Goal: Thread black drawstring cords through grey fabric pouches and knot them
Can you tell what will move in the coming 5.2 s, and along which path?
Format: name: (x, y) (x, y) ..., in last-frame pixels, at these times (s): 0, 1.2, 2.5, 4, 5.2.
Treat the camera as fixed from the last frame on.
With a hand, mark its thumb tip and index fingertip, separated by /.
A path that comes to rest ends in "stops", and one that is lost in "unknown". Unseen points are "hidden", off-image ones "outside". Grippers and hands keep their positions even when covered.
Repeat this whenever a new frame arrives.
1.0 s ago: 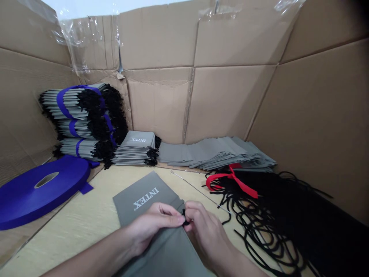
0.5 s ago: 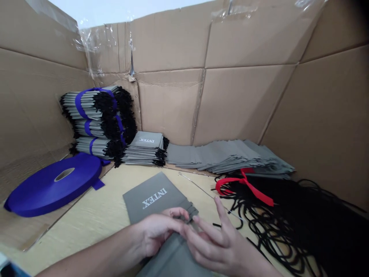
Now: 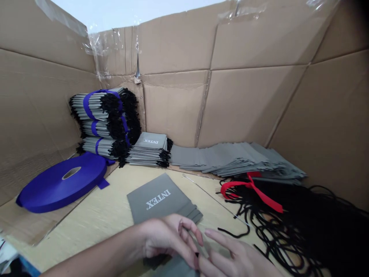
grey INTEX drawstring pouch: (172, 269) hidden (190, 262) (192, 274) (188, 272)
left hand: (197, 276)/(200, 243) (205, 258)/(197, 244) (201, 215)/(190, 213) (195, 231)/(197, 229) (201, 227)/(201, 225)
right hand: (203, 259)/(193, 259) (210, 254)/(199, 269) (215, 214)/(211, 210) (200, 221)/(203, 233) (207, 216)/(206, 225)

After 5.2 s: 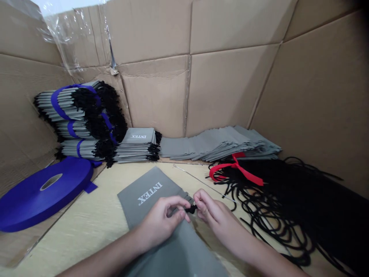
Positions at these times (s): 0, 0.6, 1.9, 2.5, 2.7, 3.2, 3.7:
grey INTEX drawstring pouch: (182, 255) (175, 257) (173, 251) (170, 257) (163, 261) (168, 262) (169, 258)
left hand: (191, 212)/(191, 210) (188, 215)/(192, 216) (187, 215)/(184, 221) (188, 215)/(185, 223) (193, 216)/(190, 221) (190, 219)/(187, 227) (193, 221)/(199, 232)
right hand: (196, 201)/(197, 209) (187, 206)/(199, 222) (189, 216)/(189, 220) (191, 211)/(197, 221) (194, 205)/(204, 218) (184, 212)/(199, 232) (188, 209)/(202, 230)

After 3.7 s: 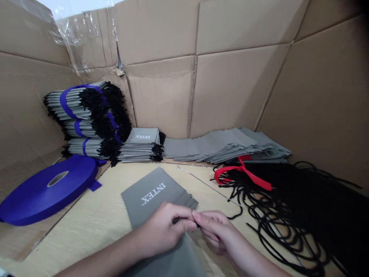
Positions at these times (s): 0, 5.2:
grey INTEX drawstring pouch: (173, 262) (156, 180)
left hand: (198, 224)/(204, 236) (130, 165)/(130, 168)

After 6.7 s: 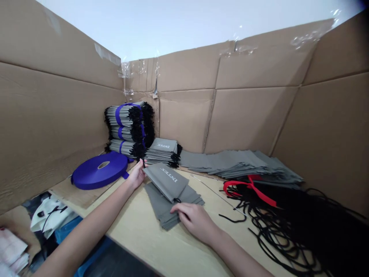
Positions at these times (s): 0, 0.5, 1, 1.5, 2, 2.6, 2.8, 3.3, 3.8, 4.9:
grey INTEX drawstring pouch: (167, 181) (158, 177) (150, 173) (154, 175) (148, 173) stops
right hand: (181, 211)/(171, 212) (183, 216)/(170, 207) (191, 217)/(191, 223) (197, 209)/(192, 215) (225, 185)/(229, 196) (217, 185)/(222, 195) (217, 184)/(221, 193) (217, 183)/(218, 190) (221, 177)/(222, 191) (214, 181)/(215, 191)

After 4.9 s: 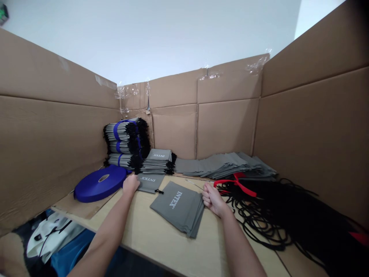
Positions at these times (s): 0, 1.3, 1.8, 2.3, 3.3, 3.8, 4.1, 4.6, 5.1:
black drawstring cord: hidden (216, 196) (206, 195) (195, 195) (161, 187) (180, 185) (151, 183) (149, 181) (148, 181)
long thin threading needle: (199, 188) (199, 188) (199, 188) (199, 188) (199, 188) (199, 188) (199, 188) (191, 180) (189, 178)
left hand: (139, 181)/(136, 180) (139, 179)/(137, 182) (137, 180)/(139, 182) (143, 183)/(146, 186) (143, 172)/(143, 173) (140, 158)/(139, 163) (142, 160)/(140, 167) (168, 185)/(168, 184) (165, 177)/(165, 183)
right hand: (204, 181)/(205, 190) (212, 194)/(217, 200) unknown

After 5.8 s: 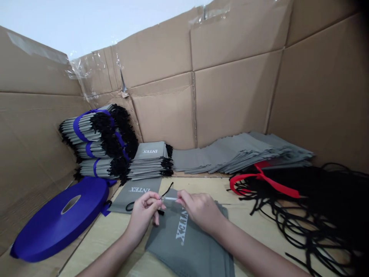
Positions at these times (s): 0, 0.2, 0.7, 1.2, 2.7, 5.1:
black drawstring cord: (144, 204) (144, 204) (146, 204) (147, 209) (149, 210) (160, 204)
long thin threading needle: (196, 202) (195, 202) (196, 205) (193, 209) (185, 221) hidden
left hand: (162, 200)/(158, 200) (163, 202)/(158, 201) (166, 202)/(165, 203) (162, 196)/(158, 202) (165, 228)/(165, 213) (161, 208)/(164, 208)
right hand: (178, 199)/(181, 200) (177, 201)/(180, 203) (175, 208)/(180, 209) (176, 216)/(181, 216) (169, 230)/(157, 228) (139, 276)/(150, 276)

